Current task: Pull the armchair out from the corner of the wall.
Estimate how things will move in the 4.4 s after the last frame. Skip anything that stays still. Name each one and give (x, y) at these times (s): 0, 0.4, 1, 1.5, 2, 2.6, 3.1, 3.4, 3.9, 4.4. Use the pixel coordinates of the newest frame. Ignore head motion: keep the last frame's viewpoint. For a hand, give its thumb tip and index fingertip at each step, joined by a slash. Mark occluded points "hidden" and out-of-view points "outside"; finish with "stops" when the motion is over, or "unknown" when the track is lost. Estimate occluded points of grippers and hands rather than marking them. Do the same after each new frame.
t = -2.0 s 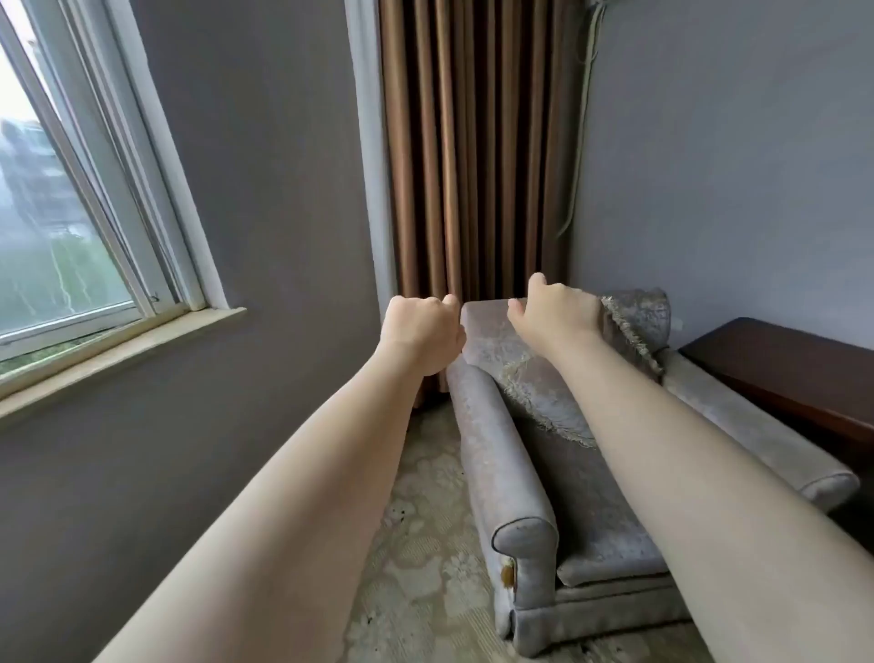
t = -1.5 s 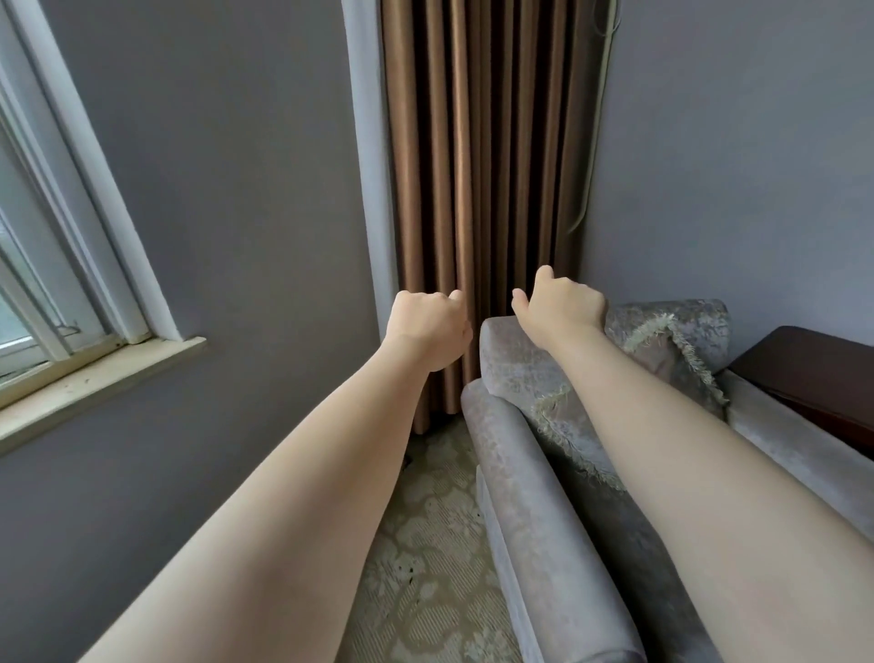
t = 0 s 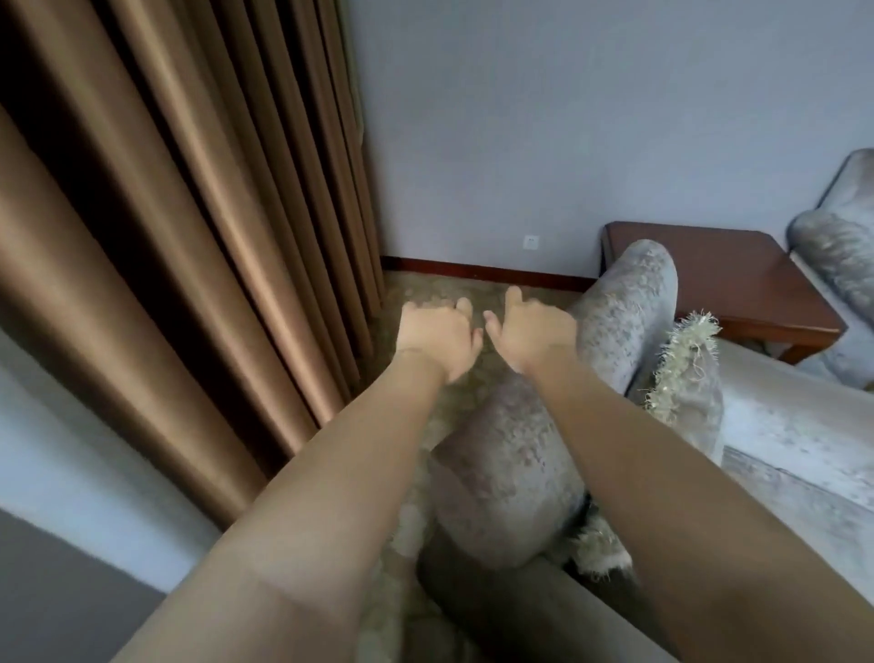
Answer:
grey velvet armchair: (567, 478) (578, 411) (593, 408) (612, 437) (615, 451) (580, 449) (601, 461) (611, 484) (595, 485) (608, 493)
left hand: (478, 321)/(459, 314) (472, 402)/(455, 386) (456, 428)/(450, 446) (461, 441)/(452, 457) (460, 449)/(452, 466) (441, 441)/(435, 460) (445, 456)/(442, 478) (446, 487)/(442, 509) (440, 480)/(416, 476) (445, 485)/(446, 512)
right hand: (490, 305)/(515, 301) (472, 386)/(484, 381) (462, 413)/(466, 417) (469, 425)/(469, 424) (467, 431)/(470, 430) (445, 428)/(437, 416) (450, 438)/(455, 440) (449, 469)/(456, 466) (442, 473)/(421, 456) (441, 475)/(452, 474)

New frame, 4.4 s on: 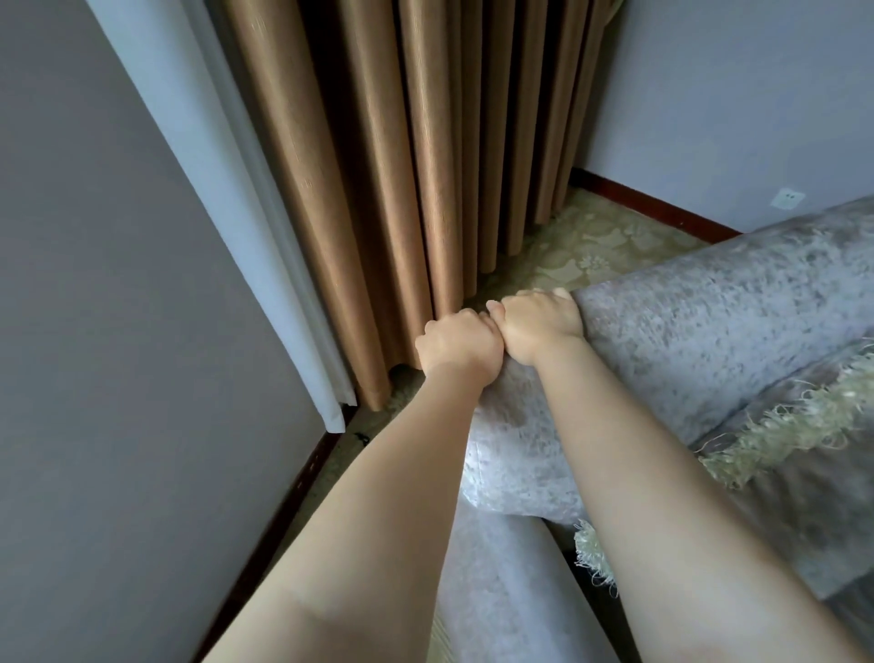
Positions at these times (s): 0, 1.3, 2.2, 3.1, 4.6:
grey velvet armchair: (683, 417) (675, 482) (678, 580) (705, 628) outside
left hand: (487, 302)/(478, 337) (435, 360)/(433, 389) (378, 468)/(382, 491) (364, 513)/(370, 534) (324, 658)/(335, 662)
right hand: (491, 297)/(507, 316) (451, 344)/(471, 358) (394, 440)/(427, 444) (377, 487)/(413, 486) (355, 603)/(388, 576)

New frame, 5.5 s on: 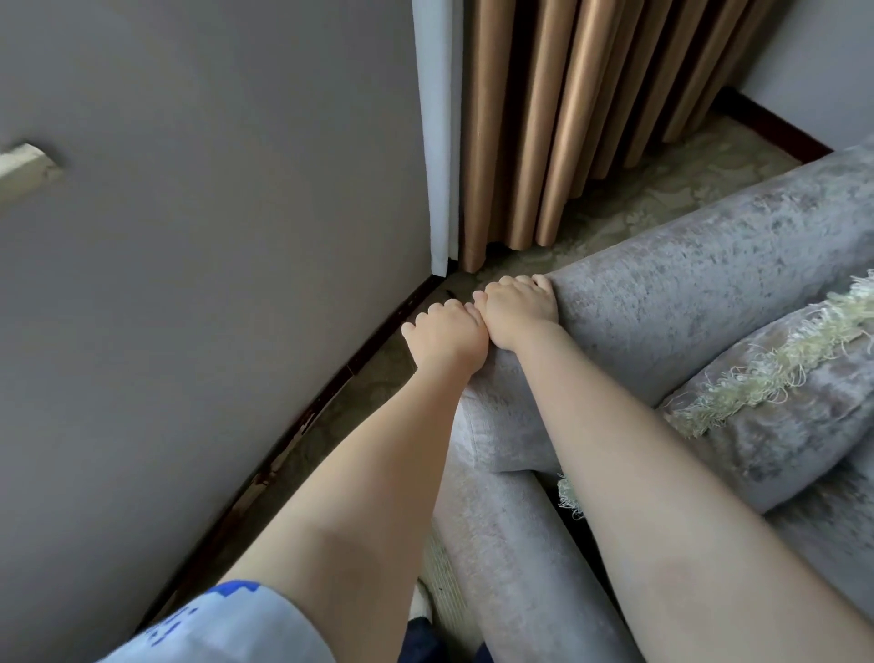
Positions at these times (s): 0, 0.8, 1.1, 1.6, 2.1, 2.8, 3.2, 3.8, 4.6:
grey velvet armchair: (655, 390) (670, 396) (682, 407) (644, 502) (610, 496) (626, 509) (661, 514) (639, 554) (616, 571)
left hand: (463, 303)/(458, 328) (460, 306)/(459, 332) (460, 323)/(459, 347) (424, 404)/(422, 417) (423, 393)/(422, 408) (419, 398)/(422, 424) (416, 426)/(419, 450) (388, 474)/(394, 504) (394, 466)/(400, 479)
right hand: (479, 289)/(492, 300) (473, 293)/(488, 303) (476, 310)/(487, 314) (435, 389)/(456, 385) (431, 378)/(446, 382) (438, 378)/(453, 382) (444, 398)/(451, 395) (422, 443)/(432, 444) (409, 440)/(432, 433)

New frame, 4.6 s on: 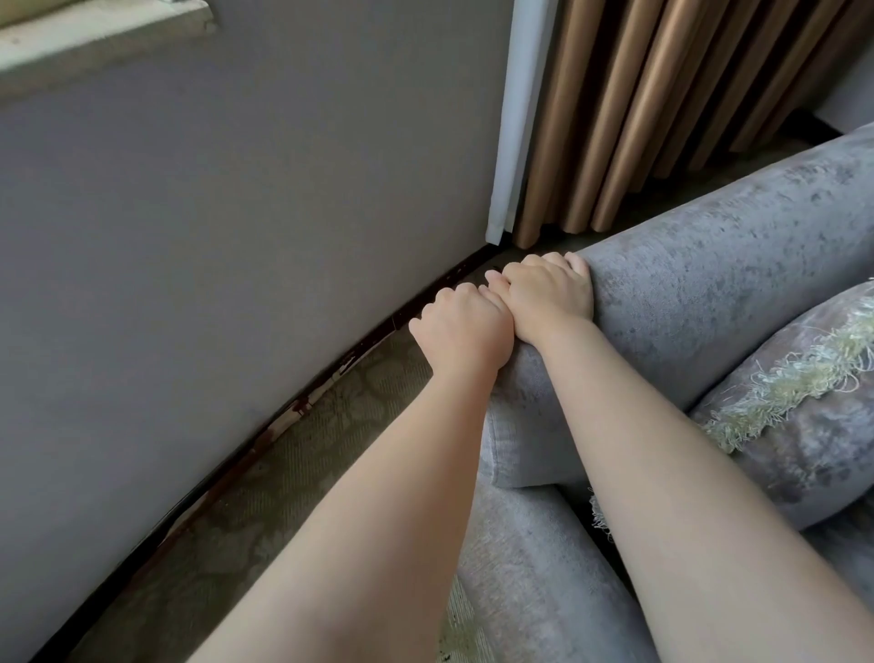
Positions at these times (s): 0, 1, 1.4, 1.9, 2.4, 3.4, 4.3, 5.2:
grey velvet armchair: (683, 396) (724, 458) (694, 499) (695, 481) (721, 490) (667, 575) (765, 611) (666, 581)
left hand: (477, 282)/(475, 309) (455, 350)/(454, 375) (435, 379)/(429, 399) (435, 374)/(435, 400) (429, 404)/(434, 432) (405, 459)/(391, 461) (399, 554)/(404, 569) (368, 512)/(373, 524)
right hand: (492, 269)/(507, 282) (485, 324)/(490, 327) (457, 353)/(474, 359) (447, 353)/(469, 372) (445, 373)/(465, 378) (431, 425)/(450, 433) (434, 497)/(448, 471) (391, 470)/(419, 475)

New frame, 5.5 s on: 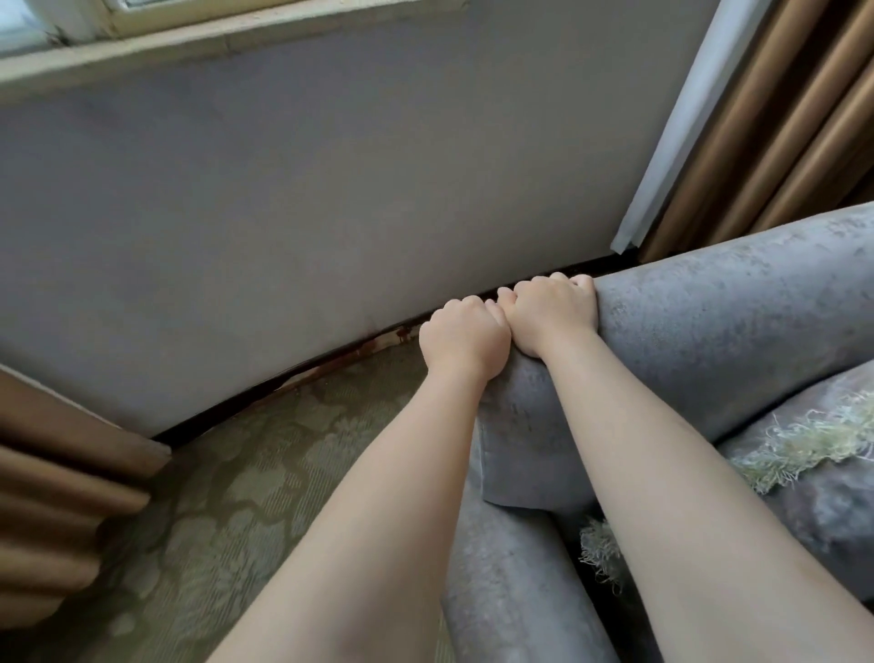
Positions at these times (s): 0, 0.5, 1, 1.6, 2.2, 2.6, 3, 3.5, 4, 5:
grey velvet armchair: (703, 417) (710, 461) (671, 445) (713, 482) (625, 478) (635, 450) (677, 461) (666, 524) (634, 521) (677, 580)
left hand: (484, 298)/(480, 323) (464, 331)/(462, 352) (461, 322)/(454, 337) (457, 342)/(457, 372) (402, 347)/(404, 376) (406, 342)/(407, 364) (409, 352)/(411, 375) (388, 398)/(390, 415) (394, 389)/(394, 409) (367, 446)/(368, 455)
right hand: (506, 285)/(521, 306) (489, 313)/(507, 328) (491, 306)/(501, 330) (490, 322)/(501, 333) (439, 328)/(454, 341) (426, 328)/(450, 356) (433, 337)/(454, 353) (415, 374)/(440, 383) (422, 362)/(446, 389) (408, 411)/(429, 411)

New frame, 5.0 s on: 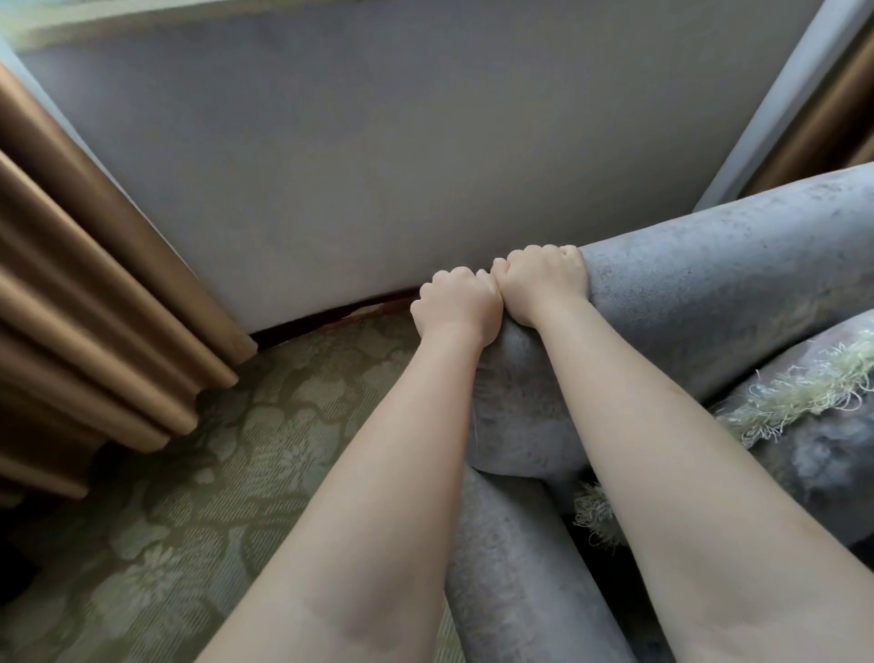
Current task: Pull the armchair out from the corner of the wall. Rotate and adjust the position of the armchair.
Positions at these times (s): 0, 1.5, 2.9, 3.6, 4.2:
grey velvet armchair: (703, 390) (716, 393) (700, 430) (662, 478) (638, 475)
left hand: (474, 270)/(467, 291) (470, 280)/(463, 302) (441, 316)/(434, 332) (416, 353)/(408, 366) (429, 345)/(414, 358)
right hand: (507, 253)/(516, 270) (501, 261)/(514, 277) (470, 297)/(487, 304) (447, 330)/(467, 339) (458, 330)/(473, 317)

